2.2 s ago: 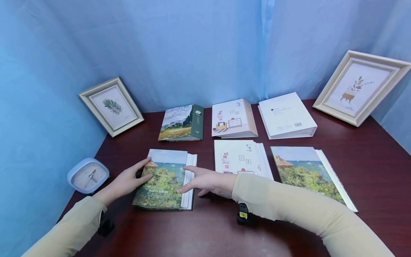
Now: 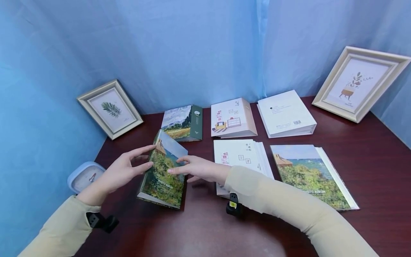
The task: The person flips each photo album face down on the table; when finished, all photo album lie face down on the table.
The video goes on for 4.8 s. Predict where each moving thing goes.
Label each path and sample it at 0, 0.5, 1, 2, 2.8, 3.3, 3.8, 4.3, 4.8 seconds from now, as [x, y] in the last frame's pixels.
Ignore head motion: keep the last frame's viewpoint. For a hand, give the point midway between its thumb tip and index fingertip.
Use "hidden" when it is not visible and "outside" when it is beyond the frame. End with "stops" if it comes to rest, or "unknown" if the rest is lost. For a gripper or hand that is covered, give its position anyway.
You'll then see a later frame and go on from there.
green coastal landscape photo album: [164, 170] [171, 168] [179, 167] [179, 164] [174, 166] [171, 168] [170, 170] stops
left hand: [159, 153] [165, 153] [176, 157] [179, 171] [186, 179] [186, 182] [186, 183] [186, 178] [199, 167]
right hand: [177, 164] [181, 154] [189, 155] [193, 157] [194, 160] [194, 165] [197, 164] [213, 162] [238, 159]

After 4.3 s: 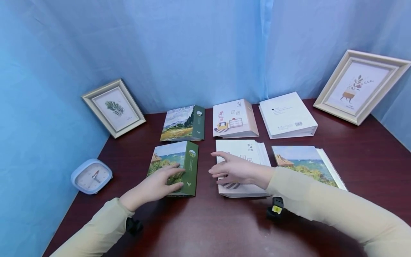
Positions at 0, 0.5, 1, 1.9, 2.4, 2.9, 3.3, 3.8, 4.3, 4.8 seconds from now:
white and pink illustrated photo album: [244, 168] [244, 168] [244, 168] [245, 168] [243, 165] [236, 163] [226, 161] [215, 158] [214, 156] [227, 157]
left hand: [189, 176] [201, 166] [217, 157] [228, 158] [228, 157] [222, 154] [214, 150] [211, 145] [218, 145] [227, 154]
right hand: [215, 162] [240, 159] [247, 163] [248, 171] [245, 167] [237, 165] [227, 163] [222, 160] [224, 158] [235, 148]

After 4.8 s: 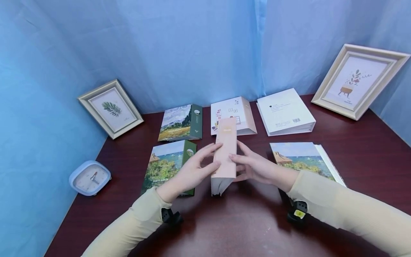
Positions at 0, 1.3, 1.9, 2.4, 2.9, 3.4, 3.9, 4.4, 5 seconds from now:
white and pink illustrated photo album: [224, 156] [234, 166] stops
green coastal landscape photo album: [311, 174] [311, 174] [311, 174] [311, 174] [311, 174] [311, 174] [311, 174] [308, 170] [295, 165]
left hand: [224, 153] [239, 176] [236, 175] [239, 164] [253, 152] [276, 152] [286, 154] [290, 155] [284, 150]
right hand: [232, 147] [256, 163] [261, 161] [279, 153] [307, 149] [322, 153] [320, 157] [313, 156] [302, 154]

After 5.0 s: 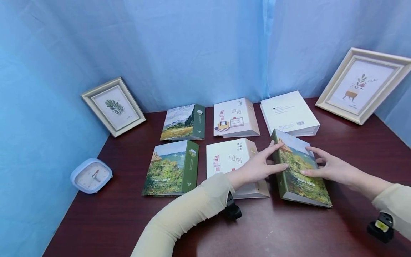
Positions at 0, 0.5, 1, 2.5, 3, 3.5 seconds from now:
green coastal landscape photo album: [299, 168] [286, 166] [278, 162] [316, 161] [317, 168] [314, 171]
left hand: [288, 153] [279, 150] [276, 146] [315, 156] [320, 173] [316, 183]
right hand: [305, 158] [292, 156] [286, 153] [324, 138] unknown

